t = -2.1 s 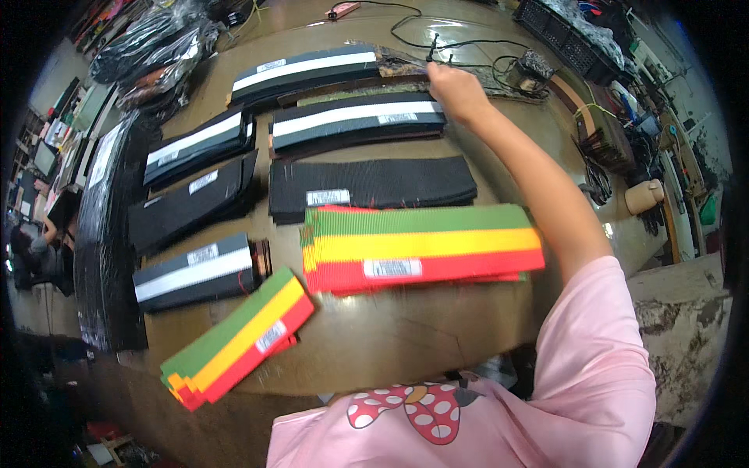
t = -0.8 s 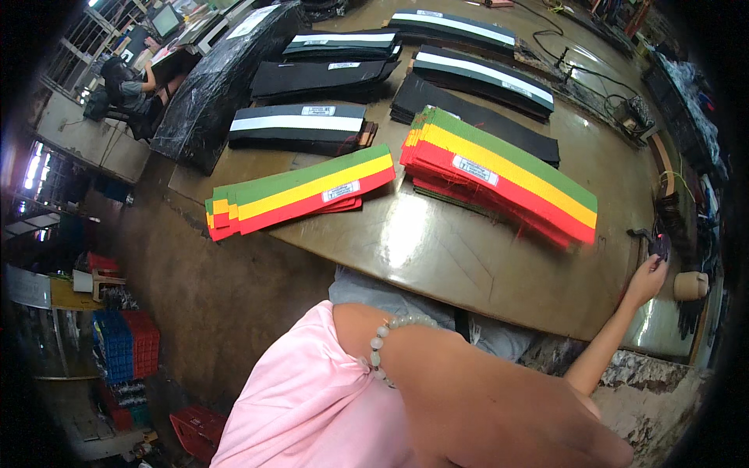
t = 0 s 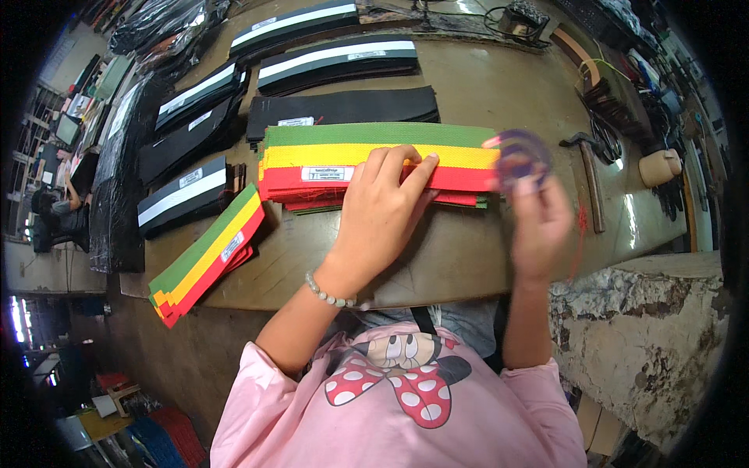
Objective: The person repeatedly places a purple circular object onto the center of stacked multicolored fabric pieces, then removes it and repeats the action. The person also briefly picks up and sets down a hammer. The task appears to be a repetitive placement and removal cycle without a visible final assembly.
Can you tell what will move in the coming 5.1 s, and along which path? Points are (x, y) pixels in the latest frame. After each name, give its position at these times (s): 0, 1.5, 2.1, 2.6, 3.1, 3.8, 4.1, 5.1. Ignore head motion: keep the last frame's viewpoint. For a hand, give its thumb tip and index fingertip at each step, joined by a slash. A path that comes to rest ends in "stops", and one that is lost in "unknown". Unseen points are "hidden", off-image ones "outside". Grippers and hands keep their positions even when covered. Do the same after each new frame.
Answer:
purple spiral mosquito coil: (521, 161) (435, 202) (338, 175) (340, 185) (336, 197) (342, 182) (341, 185) (611, 166)
green, yellow and red fabric strip: (382, 156) (382, 156) (382, 156) (382, 156) (382, 156) (382, 156) (382, 156) (361, 148)
left hand: (424, 190)/(428, 169) (364, 211)/(361, 202) (322, 201)/(300, 177) (306, 193)/(301, 191) (305, 196)/(301, 195) (312, 201)/(302, 191) (310, 202)/(305, 193) (320, 158)/(342, 131)
right hand: (524, 180)/(517, 173) (442, 217)/(447, 212) (352, 192)/(356, 188) (346, 202)/(355, 201) (344, 212)/(354, 209) (347, 199)/(357, 201) (347, 201)/(356, 201) (605, 175)/(602, 182)

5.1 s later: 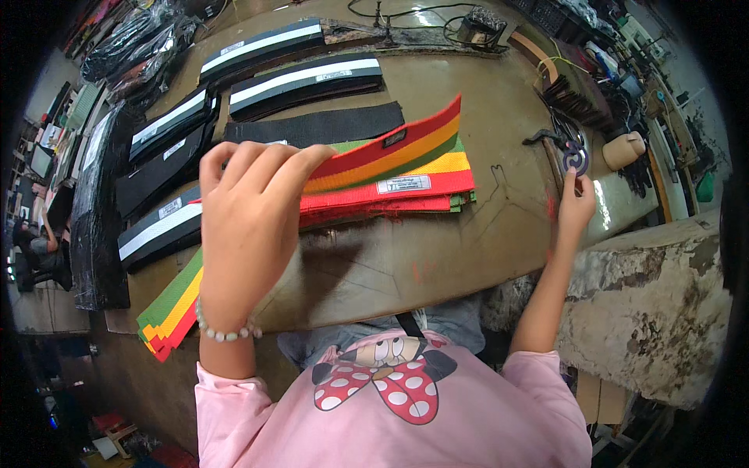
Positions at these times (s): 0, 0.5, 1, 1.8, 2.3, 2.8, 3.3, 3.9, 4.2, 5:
purple spiral mosquito coil: (575, 157) (413, 145) (402, 153) (426, 137) (307, 201) (325, 168) (310, 187) (528, 129) (548, 194) (510, 156)
green, yellow and red fabric strip: (339, 167) (362, 192) (361, 195) (347, 199) (347, 199) (347, 199) (347, 199) (347, 199) (360, 165) (329, 160)
left hand: (301, 181)/(321, 153) (364, 174)/(365, 153) (357, 154)/(347, 154) (409, 256)/(413, 241) (281, 222)/(275, 216) (290, 201)/(284, 193) (280, 197)/(275, 198) (404, 254)/(398, 233) (315, 168)/(332, 137) (339, 190)/(325, 129)
right hand: (570, 166)/(567, 173) (413, 159)/(412, 168) (406, 165)/(411, 179) (429, 146)/(422, 157) (317, 214)/(327, 211) (326, 182)/(334, 189) (316, 199)/(325, 203) (525, 151)/(511, 144) (549, 204)/(541, 198) (507, 172)/(498, 166)

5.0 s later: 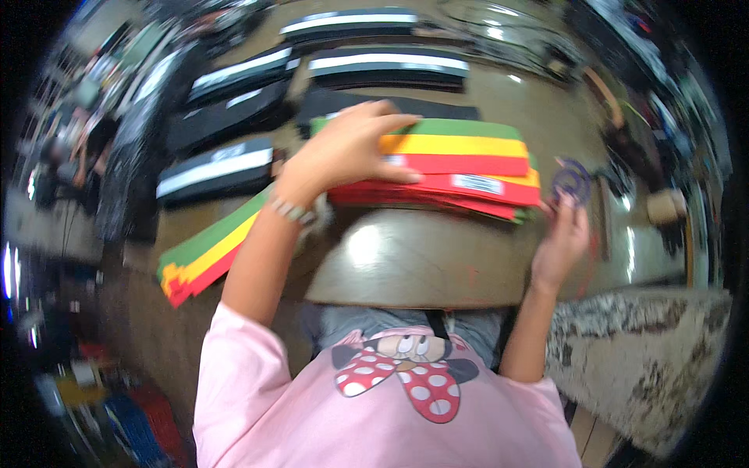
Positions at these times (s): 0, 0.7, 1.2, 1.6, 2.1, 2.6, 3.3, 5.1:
purple spiral mosquito coil: (571, 185) (406, 283) (610, 247) (620, 221) (473, 188) (472, 186) (479, 177) (404, 181)
green, yellow and red fabric strip: (404, 145) (224, 245) stops
left hand: (412, 176)/(409, 115) (199, 248)/(191, 220) (369, 194)/(374, 171) (450, 203)/(451, 177) (433, 192)/(431, 179) (422, 175)/(419, 165) (433, 175)/(430, 169) (387, 223)/(379, 216)
right hand: (566, 199)/(558, 191) (417, 294)/(410, 267) (606, 255)/(600, 241) (620, 227)/(620, 234) (478, 198)/(482, 204) (476, 200)/(477, 205) (490, 191)/(488, 194) (428, 187)/(427, 185)

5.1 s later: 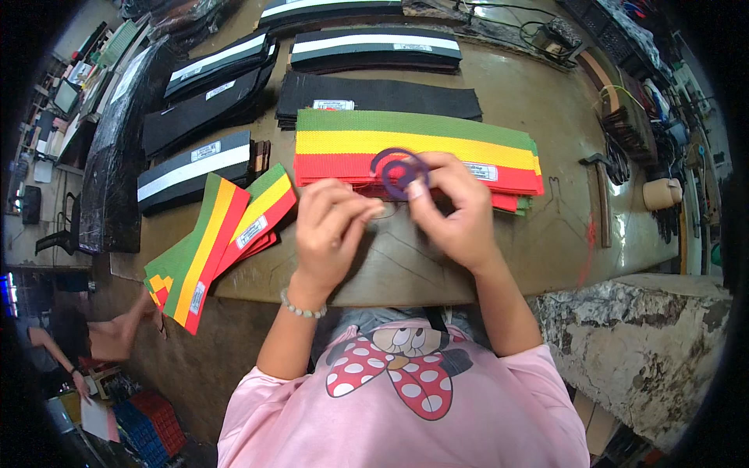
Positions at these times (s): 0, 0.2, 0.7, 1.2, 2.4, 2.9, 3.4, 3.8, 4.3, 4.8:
purple spiral mosquito coil: (400, 173) (590, 159) (615, 206) (571, 157) (499, 138) (474, 147) (459, 144) (533, 132) (622, 183) (432, 122)
green, yellow and red fabric strip: (419, 146) (419, 146) (419, 146) (416, 167) stops
left hand: (382, 218)/(373, 211) (406, 225)/(399, 207) (343, 178)/(377, 155) (405, 144)/(409, 123) (431, 149)/(424, 143) (426, 137)/(417, 133) (426, 134)/(415, 132) (456, 159)/(447, 153) (498, 272)/(490, 263) (386, 139)/(377, 131)
right hand: (426, 179)/(426, 177) (583, 185)/(573, 170) (609, 215)/(612, 220) (561, 185)/(557, 180) (495, 156)/(493, 167) (471, 162)/(476, 165) (458, 167)/(467, 172) (537, 154)/(523, 151) (618, 198)/(611, 188) (434, 135)/(436, 150)

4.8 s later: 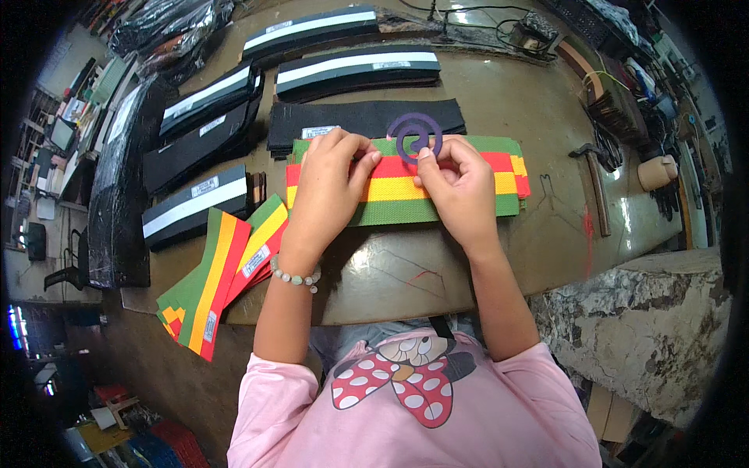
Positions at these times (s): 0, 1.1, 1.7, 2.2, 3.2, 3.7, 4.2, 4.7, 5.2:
purple spiral mosquito coil: (415, 138) (377, 152) (624, 193) (616, 189) (473, 203) (487, 199) (477, 207) (453, 162) (363, 183)
green, yellow and red fabric strip: (405, 188) (405, 188) (226, 252) (225, 275) stops
left hand: (373, 161)/(364, 154) (382, 242)/(386, 218) (185, 271)/(183, 258) (423, 209)/(433, 187) (425, 219)/(425, 211) (444, 215)/(452, 197) (446, 218)/(446, 210) (345, 203)/(340, 190) (331, 196)/(325, 188)
right hand: (418, 151)/(422, 165) (386, 157)/(398, 169) (611, 195)/(611, 200) (601, 198)/(601, 195) (483, 216)/(486, 193) (493, 217)/(493, 202) (488, 225)/(492, 206) (454, 172)/(445, 166) (366, 189)/(374, 189)

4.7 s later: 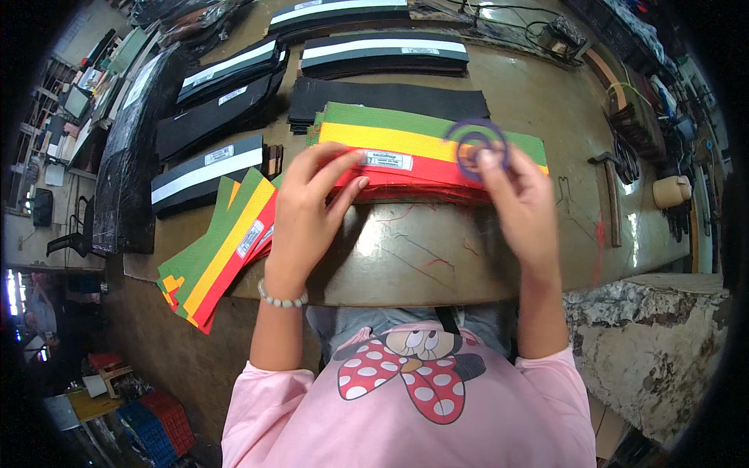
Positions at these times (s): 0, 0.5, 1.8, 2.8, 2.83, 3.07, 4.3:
purple spiral mosquito coil: (477, 150) (384, 162) (635, 162) hidden hidden hidden (516, 148)
green, yellow and red fabric strip: (433, 147) (433, 147) (433, 147) (448, 142) (441, 152) (414, 166) (451, 167)
left hand: (363, 181)/(360, 167) (349, 174)/(343, 165) (470, 223)/(470, 202) (439, 128)/(428, 119) (434, 136)/(423, 129) (385, 132)/(384, 117) (369, 174)/(361, 168)
right hand: (478, 159)/(468, 154) (387, 168)/(394, 170) (624, 171)/(623, 170) (630, 206)/(631, 207) (629, 204)/(633, 202) (631, 218)/(623, 224) (517, 152)/(515, 156)

